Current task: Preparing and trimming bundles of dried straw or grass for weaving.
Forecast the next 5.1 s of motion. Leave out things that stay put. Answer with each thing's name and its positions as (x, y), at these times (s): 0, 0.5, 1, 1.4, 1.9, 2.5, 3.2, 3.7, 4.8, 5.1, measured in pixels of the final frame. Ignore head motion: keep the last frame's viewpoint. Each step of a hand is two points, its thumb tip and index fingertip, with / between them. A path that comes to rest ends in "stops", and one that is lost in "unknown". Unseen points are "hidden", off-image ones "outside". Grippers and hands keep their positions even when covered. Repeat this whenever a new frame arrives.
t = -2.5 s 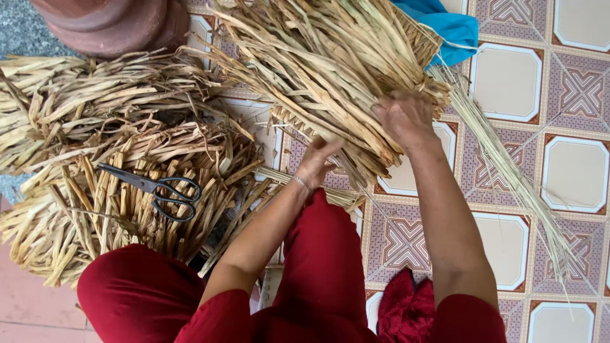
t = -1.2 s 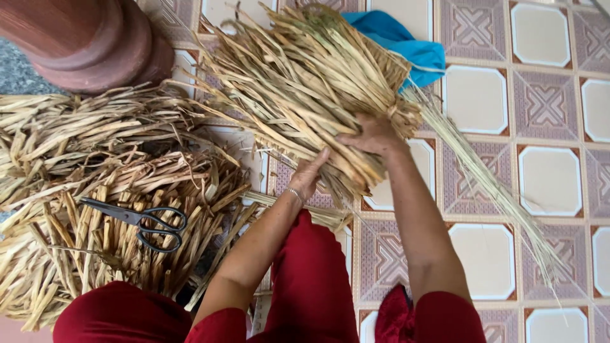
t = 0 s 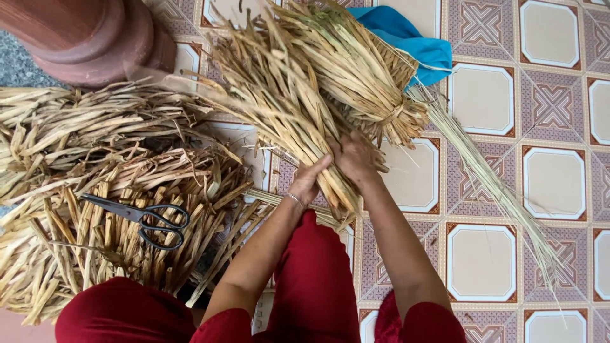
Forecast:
bundle of dried straw: (284, 110) (285, 105) (293, 108) (269, 104) (164, 307) (174, 310) (168, 324) (173, 323) (178, 300) (190, 295)
single long straw strand: hidden hidden hidden hidden hidden hidden hidden hidden (173, 234) (193, 173)
left hand: (330, 159)/(313, 157) (331, 154)/(328, 151) (331, 160)/(332, 155) (318, 155)/(324, 138) (285, 274)/(274, 245) (250, 288)/(257, 258) (244, 315)/(229, 294) (241, 315)/(226, 290) (245, 312)/(228, 240) (239, 311)/(234, 239)
right hand: (327, 139)/(343, 134) (332, 125)/(355, 114) (333, 132)/(343, 141) (306, 135)/(321, 128) (242, 333)/(225, 261) (265, 341)/(207, 267) (268, 313)/(199, 258) (254, 309)/(212, 259) (236, 210)/(243, 211) (312, 172)/(308, 174)

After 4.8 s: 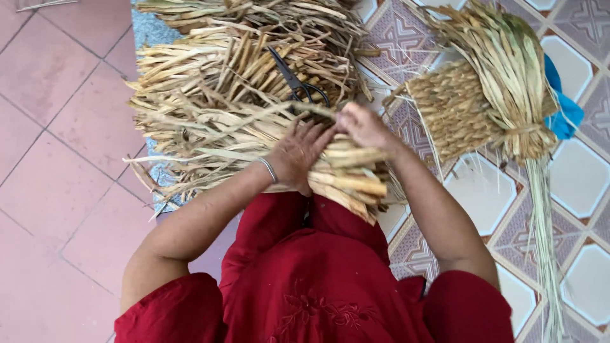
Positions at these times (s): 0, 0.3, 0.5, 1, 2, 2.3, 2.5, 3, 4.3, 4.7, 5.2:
bundle of dried straw: (267, 152) (275, 156) (276, 156) (268, 158) (260, 164) (262, 166) (265, 167) (270, 165) (268, 156) stops
single long straw strand: (281, 108) (331, 66) (358, 65) (374, 93) (378, 98) (383, 98) (386, 101) (389, 109) (378, 103) (411, 143) (475, 204)
left hand: (308, 195)/(333, 127) (306, 190)/(329, 135) (307, 189)/(329, 135) (306, 178)/(324, 134) (312, 208)/(318, 130) (344, 131)/(316, 125) (348, 132)/(329, 124) (335, 218)/(353, 130) (339, 190)/(340, 120) (329, 173)/(330, 105) (325, 181)/(334, 127)
right hand: (342, 115)/(342, 121) (425, 111)/(417, 114) (421, 170)/(398, 160) (370, 185)/(393, 153) (353, 177)/(373, 158) (349, 181)/(370, 163) (351, 182)/(370, 165) (352, 185)/(372, 170) (380, 181)/(380, 150) (403, 176)/(419, 158) (464, 203)/(454, 198)

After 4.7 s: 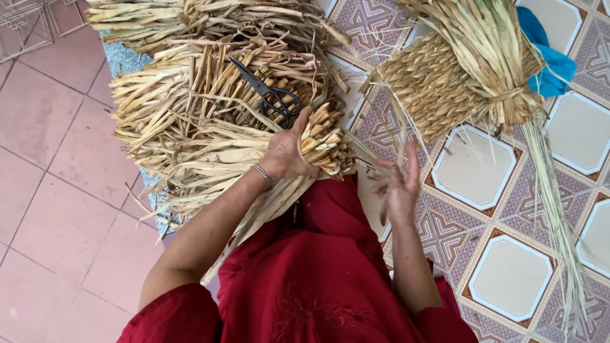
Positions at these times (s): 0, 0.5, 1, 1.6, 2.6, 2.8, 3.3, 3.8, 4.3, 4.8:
bundle of dried straw: (250, 164) (253, 165) (266, 162) (271, 162) (264, 158) (262, 159) (259, 166) (260, 163) (266, 162) (265, 165)
single long straw strand: (398, 129) (477, 180) (381, 164) hidden (366, 190) (373, 213) (350, 172) (349, 154) (347, 149) (337, 157)
left hand: (318, 174)/(307, 104) (316, 183)/(316, 125) (325, 183)/(316, 121) (330, 175)/(321, 113) (341, 170)/(332, 110) (347, 170)/(333, 110) (346, 171)/(345, 134) (348, 170)/(347, 138) (351, 180)/(345, 145) (345, 191)/(339, 164)
right hand: (395, 165)/(410, 142) (465, 181)/(455, 177) (368, 176)/(360, 149) (333, 134)/(335, 117) (372, 210)/(374, 198) (371, 223)/(376, 216) (348, 148)/(350, 151) (352, 126)/(354, 131) (351, 127)/(367, 110) (325, 115)/(366, 98)

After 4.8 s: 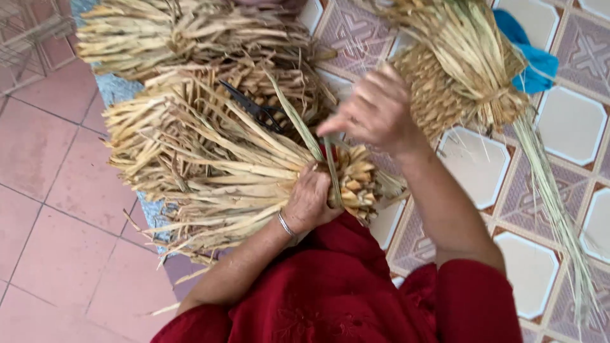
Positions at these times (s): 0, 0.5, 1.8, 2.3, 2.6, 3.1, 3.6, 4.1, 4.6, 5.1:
bundle of dried straw: (262, 181) (266, 183) (252, 179) (236, 184) (237, 178) (246, 181) (244, 183) (248, 184) (251, 183) (254, 183)
single long straw strand: (333, 171) (329, 180) (338, 159) (330, 171) (325, 163) (335, 161) (333, 157) (340, 162) (341, 166) (345, 172)
left hand: (342, 203)/(335, 177) (344, 194)/(326, 170) (342, 184)/(333, 141) (318, 163)/(318, 159) (320, 161)/(325, 155) (326, 156)/(329, 150) (330, 156)/(314, 126) (336, 149)/(331, 143) (343, 180)/(348, 153) (337, 160)/(344, 150)
right hand: (319, 131)/(357, 114) (356, 151)/(357, 150) (345, 170)/(348, 162) (333, 176)/(342, 165) (327, 176)/(336, 152) (330, 179)/(344, 156) (336, 169)/(341, 157) (338, 163)/(341, 157) (348, 164)/(348, 151) (361, 158)/(357, 146)

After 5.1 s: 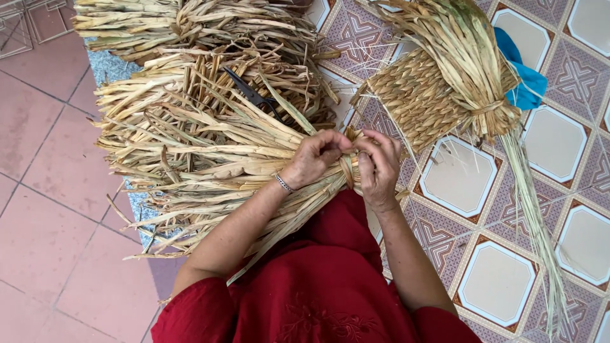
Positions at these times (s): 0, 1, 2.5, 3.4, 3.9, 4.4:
bundle of dried straw: (255, 171) (258, 178) (259, 191) (255, 171) (272, 163) (351, 110)
single long straw strand: (347, 166) (346, 176) (340, 185) (331, 195) hidden hidden
left hand: (339, 154)/(347, 144) (333, 161)/(332, 155) (323, 172)/(332, 167) (316, 192)/(322, 182) (284, 212)/(291, 192) (303, 223)/(311, 214)
right hand: (363, 153)/(360, 141) (359, 150)/(357, 143) (354, 176)/(355, 171) (328, 224)/(336, 170) (325, 182)/(308, 143) unknown

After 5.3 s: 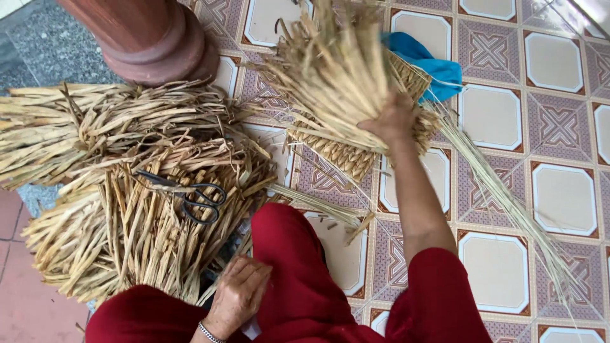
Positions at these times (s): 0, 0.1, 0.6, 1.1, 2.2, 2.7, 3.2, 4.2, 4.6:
bundle of dried straw: (343, 81) (333, 75) (349, 80) (353, 77) (392, 59) (410, 50) stops
black scissors: (181, 192) (181, 192) (181, 192) (181, 192) (181, 192) (181, 192) (182, 188) (208, 290) (208, 303)
pair of straw strands: hidden hidden hidden hidden hidden hidden hidden (179, 230) (200, 231)
left hand: (265, 276)/(268, 267) (265, 274)/(268, 264) (263, 270)/(264, 261) (259, 263)/(261, 253) (240, 262)/(240, 255) (202, 231)/(202, 227) (205, 229)/(198, 227) (207, 252)/(205, 249) (226, 257)/(225, 254)
right hand: (355, 125)/(396, 79) (352, 133)/(375, 87) (369, 122)/(404, 68) (373, 103)/(397, 72) (403, 100)/(432, 61) (283, 120)/(277, 109) (245, 178)/(233, 164) (254, 213)/(244, 203) (255, 224)/(240, 221)

